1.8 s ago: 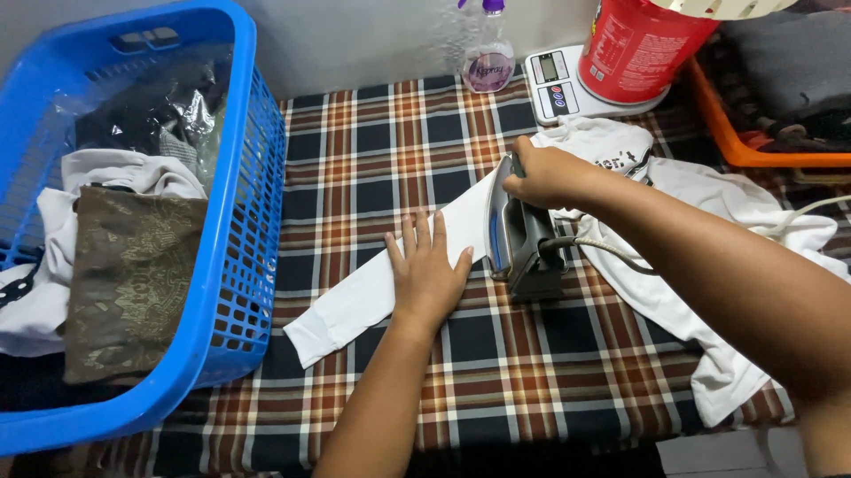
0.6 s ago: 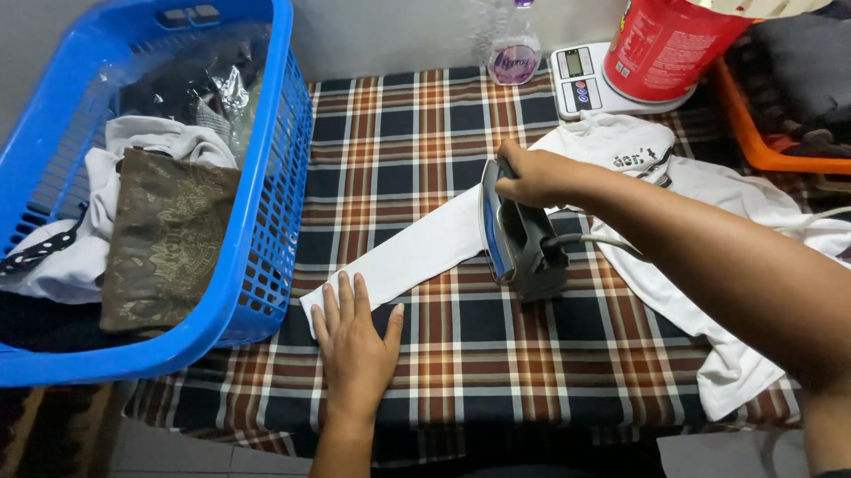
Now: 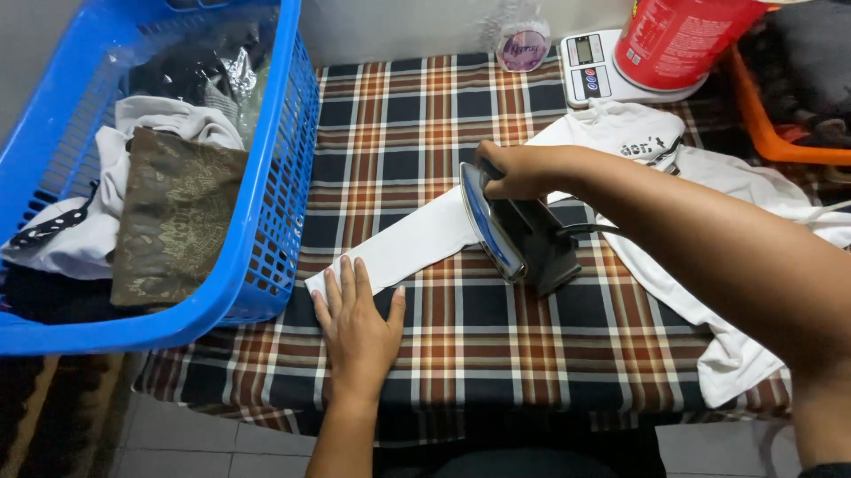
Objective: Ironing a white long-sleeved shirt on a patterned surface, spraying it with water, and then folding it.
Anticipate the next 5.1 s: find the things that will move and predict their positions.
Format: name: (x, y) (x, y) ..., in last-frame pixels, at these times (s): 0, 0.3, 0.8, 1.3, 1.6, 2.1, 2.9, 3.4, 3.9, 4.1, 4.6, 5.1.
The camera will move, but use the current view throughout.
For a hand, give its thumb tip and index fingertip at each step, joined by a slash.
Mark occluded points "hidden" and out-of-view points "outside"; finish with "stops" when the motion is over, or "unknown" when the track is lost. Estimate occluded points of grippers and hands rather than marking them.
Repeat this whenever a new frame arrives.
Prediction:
grey and blue clothes iron: (515, 228) (517, 215) (483, 206) (481, 221) (477, 210) (466, 226) (456, 229) (442, 242) (424, 257) (412, 253) stops
left hand: (401, 290)/(360, 264) (397, 289)/(354, 266) (396, 291)/(348, 268) (372, 297)/(327, 275) (365, 299)/(328, 276) (343, 306)/(318, 289) (377, 329)/(359, 295) (389, 324)/(360, 293) (378, 323)/(342, 297) (377, 322)/(340, 298) (376, 324)/(336, 298) (375, 322)/(331, 296)
right hand: (489, 192)/(481, 160) (495, 174)/(481, 139) (486, 170)/(489, 170) (492, 202)/(485, 181) (481, 187)/(478, 171) (478, 209)/(466, 191) (460, 199)/(458, 200) (451, 225)/(438, 211) (424, 230)/(411, 223) (414, 234)/(401, 228) (407, 227)/(398, 221) (419, 226)/(413, 221)

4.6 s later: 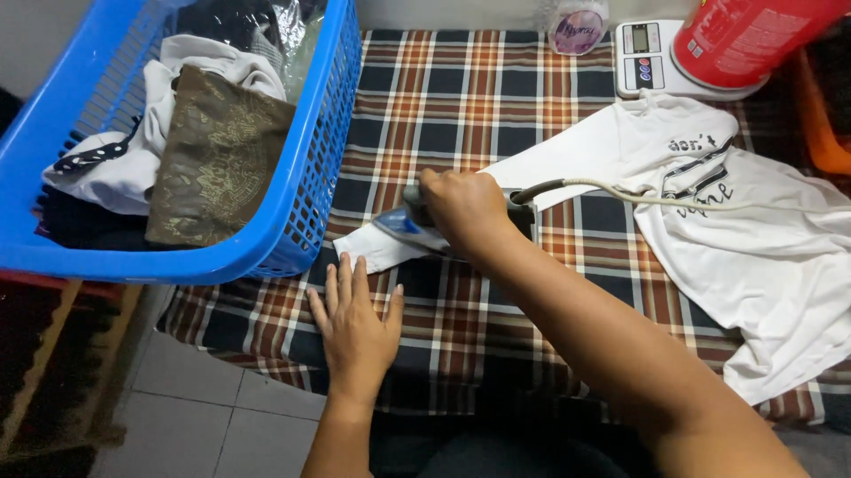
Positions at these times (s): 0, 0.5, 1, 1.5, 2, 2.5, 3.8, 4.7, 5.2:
grey and blue clothes iron: (436, 223) (435, 224) (449, 232) (455, 235) (431, 224) (401, 242) (515, 298) (797, 328) outside
left hand: (401, 290)/(363, 261) (400, 288)/(358, 258) (402, 267)/(367, 230) (389, 279)/(360, 234) (388, 279)/(359, 234) (384, 301)/(338, 267) (352, 304)/(325, 269) (518, 201)/(488, 163) (516, 198)/(488, 161)
right hand: (440, 197)/(432, 190) (452, 198)/(447, 192) (470, 211)/(458, 203) (465, 223)/(454, 208) (440, 200)/(432, 187) (422, 222)/(416, 215) (510, 282)/(508, 269) (616, 369)/(600, 330) unknown

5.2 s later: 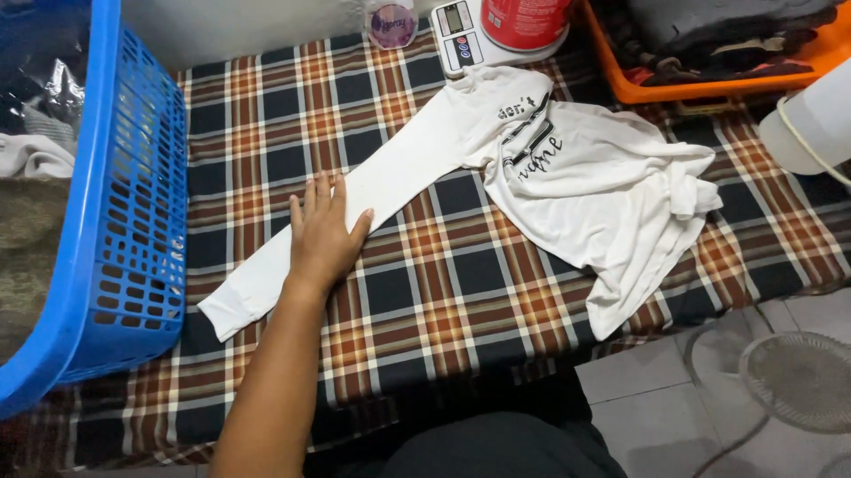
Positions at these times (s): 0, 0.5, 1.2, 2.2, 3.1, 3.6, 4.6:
grey and blue clothes iron: (669, 222) (810, 146) (770, 132) (736, 140) stops
white long-sleeved printed shirt: (556, 166) (556, 166) (556, 166) (555, 161) (453, 258) (434, 251) (444, 250)
left hand: (372, 208)/(340, 178) (371, 210)/(338, 179) (354, 207)/(320, 181) (337, 208)/(326, 214) (158, 423)/(153, 428) (297, 309)/(279, 298) (315, 246)/(302, 238)

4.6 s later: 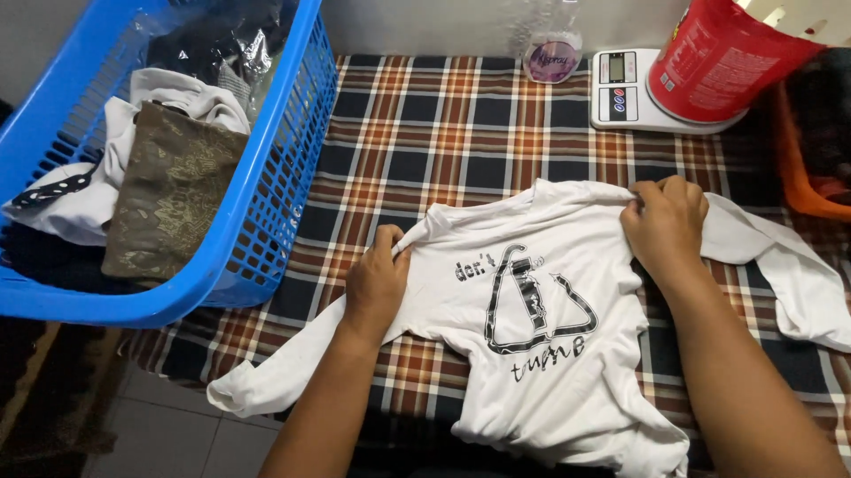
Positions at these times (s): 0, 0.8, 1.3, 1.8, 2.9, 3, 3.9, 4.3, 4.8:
white long-sleeved printed shirt: (532, 299) (542, 316) (454, 302) (517, 172) (515, 205) (518, 203) (490, 205) (227, 246) (250, 317)
left hand: (409, 253)/(401, 242) (401, 267)/(401, 283) (241, 150)/(259, 140) (515, 59)/outside (377, 187)/(358, 165) (426, 251)/(423, 203) (436, 159)/(461, 143) (332, 135)/(336, 124) (335, 102)/(319, 102)
right hand: (638, 205)/(634, 190) (668, 209)/(663, 188) (667, 313)/(673, 343) (574, 224)/(545, 235) (613, 337)/(594, 310) (576, 355)/(563, 318) (542, 402)/(555, 359) (567, 381)/(552, 351) outside

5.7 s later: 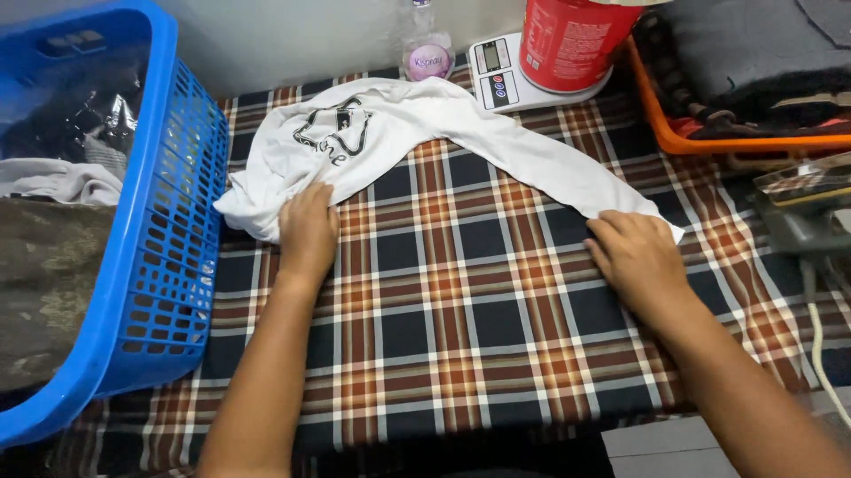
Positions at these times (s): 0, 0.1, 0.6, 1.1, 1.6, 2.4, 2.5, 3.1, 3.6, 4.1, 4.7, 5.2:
white long-sleeved printed shirt: (359, 133) (355, 137) (349, 180) (342, 247) (329, 240) (360, 237) (362, 238) (345, 238) (323, 242) (311, 246) (304, 245) (304, 245)
left hand: (336, 209)/(335, 186) (306, 219)/(318, 200) (235, 267)/(235, 281) (340, 297)/(319, 281) (410, 198)/(406, 189) (392, 148)/(376, 154) (391, 150)/(376, 155) (449, 256)/(451, 228) (388, 249)/(403, 237) (405, 217)/(399, 217) (426, 184)/(390, 162) (460, 190)/(469, 159)
right hand: (592, 242)/(591, 222) (614, 239)/(606, 215) (662, 241)/(653, 233) (697, 253)/(694, 241) (674, 240)/(670, 230) (699, 183)/(714, 191) (701, 184)/(715, 193) (599, 277)/(596, 236) (701, 257)/(694, 234) (648, 229)/(661, 223) (467, 214)/(468, 177) (621, 224)/(646, 185)

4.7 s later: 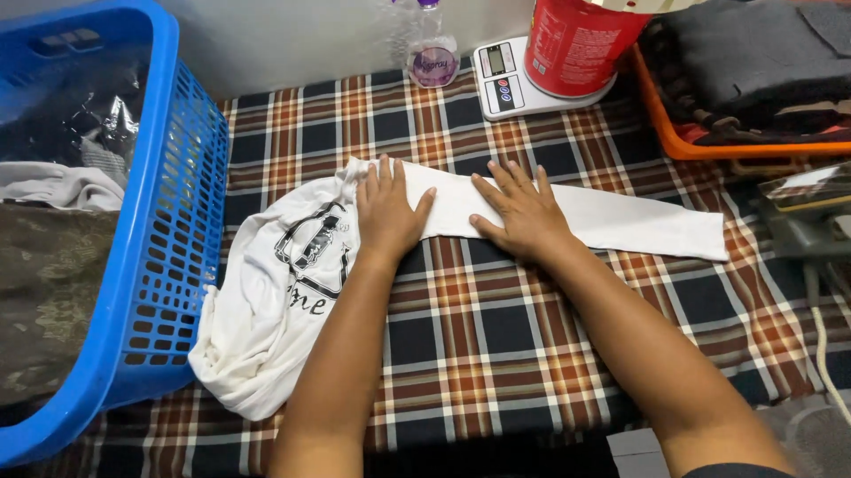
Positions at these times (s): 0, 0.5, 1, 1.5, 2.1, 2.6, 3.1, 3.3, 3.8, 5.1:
left hand: (434, 188)/(397, 165) (467, 193)/(477, 163) (442, 191)/(420, 158) (398, 192)/(399, 170) (494, 222)/(485, 186) (445, 201)/(416, 166) (383, 198)/(376, 169) (372, 195)/(373, 165) (388, 224)/(384, 217) (464, 172)/(429, 137)
right hand: (475, 218)/(475, 180) (630, 227)/(653, 189) (643, 232)/(670, 197) (647, 228)/(677, 200) (624, 240)/(637, 204) (651, 242)/(678, 209) (660, 240)/(704, 210) stops

